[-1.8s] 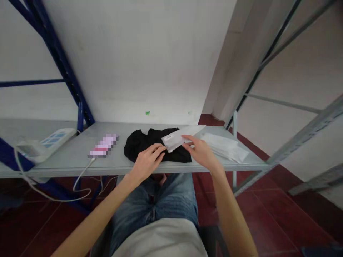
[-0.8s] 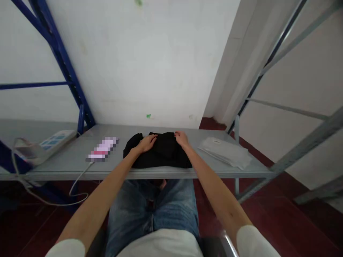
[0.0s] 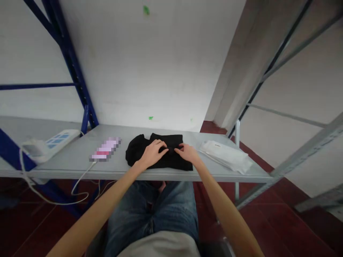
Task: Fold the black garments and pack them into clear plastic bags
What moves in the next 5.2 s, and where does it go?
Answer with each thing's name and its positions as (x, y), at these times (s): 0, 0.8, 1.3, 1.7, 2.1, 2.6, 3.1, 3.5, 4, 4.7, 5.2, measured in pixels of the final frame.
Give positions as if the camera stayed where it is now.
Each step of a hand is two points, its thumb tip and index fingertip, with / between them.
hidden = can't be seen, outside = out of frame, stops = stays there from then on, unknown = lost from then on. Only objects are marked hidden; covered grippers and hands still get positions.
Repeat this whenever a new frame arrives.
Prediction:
left hand: (167, 150)/(166, 149) (158, 143)/(155, 133) (151, 146)/(146, 137) (141, 140)/(137, 133) (135, 142)/(135, 137) (144, 143)/(145, 141) (137, 162)/(140, 163) (139, 147)/(140, 146) unknown
right hand: (176, 149)/(178, 146) (174, 147)/(176, 146) (184, 144)/(184, 140) (186, 143)/(187, 137) (185, 143)/(185, 138) (186, 142)/(186, 141) (192, 167)/(191, 168) (184, 153)/(182, 152) (186, 154)/(183, 153) (186, 138)/(185, 138) (172, 138)/(172, 134)

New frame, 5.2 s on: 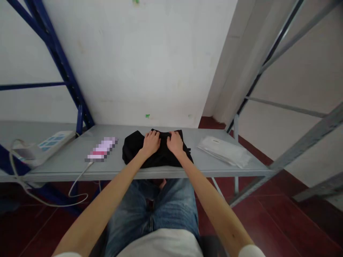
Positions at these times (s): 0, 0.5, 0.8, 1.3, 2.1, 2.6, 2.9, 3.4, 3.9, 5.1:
left hand: (159, 138)/(160, 137) (150, 145)/(152, 141) (150, 147)/(151, 141) (152, 142)/(152, 137) (158, 139)/(157, 132) (161, 139)/(158, 132) (160, 140)/(157, 133) (158, 141)/(156, 134) (158, 142)/(156, 135) (155, 130)/(156, 129)
right hand: (170, 137)/(169, 133) (152, 146)/(153, 143) (159, 154)/(165, 146) (169, 149)/(176, 142) (167, 136)/(168, 128) (169, 136)/(173, 130) (168, 140)/(168, 134) (163, 151)/(170, 140) (163, 153)/(171, 141) (180, 132)/(179, 126)

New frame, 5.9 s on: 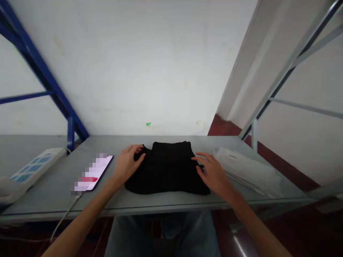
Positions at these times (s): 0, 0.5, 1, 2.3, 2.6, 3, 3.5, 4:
left hand: (145, 155)/(145, 149) (138, 148)/(140, 147) (140, 152)/(142, 151) (138, 152)/(133, 153) (136, 157)/(128, 158) (138, 152)/(134, 152) (164, 144)/(163, 143) (184, 155)/(180, 151)
right hand: (198, 167)/(191, 161) (200, 183)/(194, 176) (204, 190)/(199, 183) (199, 149)/(196, 149) (174, 159)/(168, 153) (147, 163)/(152, 151) (164, 161)/(165, 148) (192, 163)/(190, 150)

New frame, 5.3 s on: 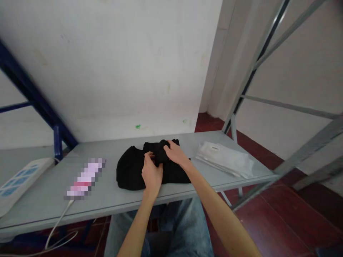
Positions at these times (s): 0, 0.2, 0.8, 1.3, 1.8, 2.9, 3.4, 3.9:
clear plastic bag with label: (223, 157) (223, 157) (223, 157) (221, 156) (215, 153) (156, 157) (160, 153) (154, 150)
left hand: (159, 163)/(155, 154) (160, 167)/(164, 159) (158, 169)/(163, 164) (160, 169)/(163, 167) (162, 167)/(162, 160) (145, 170)/(145, 164) (150, 165)/(151, 168) (153, 163)/(153, 162)
right hand: (166, 145)/(165, 141) (175, 153)/(176, 146) (163, 160)/(163, 152) (208, 159)/(205, 154) (205, 154)/(203, 153) (179, 158)/(176, 156) (170, 162)/(164, 160) (158, 159)/(157, 152)

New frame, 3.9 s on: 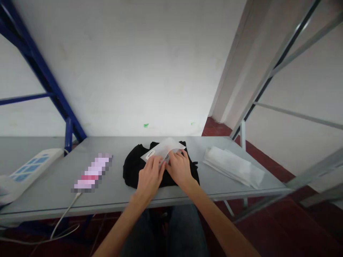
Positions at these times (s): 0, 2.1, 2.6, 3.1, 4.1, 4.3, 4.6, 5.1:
clear plastic bag with label: (164, 150) (157, 152) (162, 148) (162, 150) (165, 154) stops
left hand: (163, 163)/(162, 162) (153, 163)/(158, 152) (161, 167)/(171, 155) (151, 163)/(159, 151) (159, 161)/(163, 155) (164, 161)/(170, 155) (172, 165)/(176, 157) (175, 164)/(179, 164)

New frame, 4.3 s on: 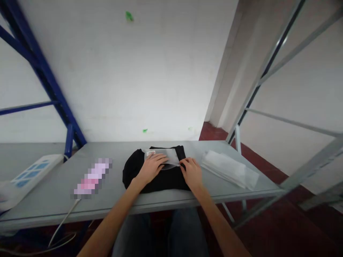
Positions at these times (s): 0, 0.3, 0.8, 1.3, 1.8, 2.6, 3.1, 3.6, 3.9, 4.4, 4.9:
black garment: (158, 173) (158, 173) (158, 173) (162, 174) (159, 169) (159, 161) stops
left hand: (162, 165)/(168, 160) (170, 169)/(174, 161) (173, 168)/(177, 167) (147, 169)/(148, 170) (158, 175)/(156, 160) (159, 183)/(158, 167) stops
right hand: (184, 165)/(180, 164) (181, 164)/(178, 165) (181, 166)/(178, 166) (194, 170)/(191, 171) (183, 175)/(181, 165) (173, 181)/(173, 167) stops

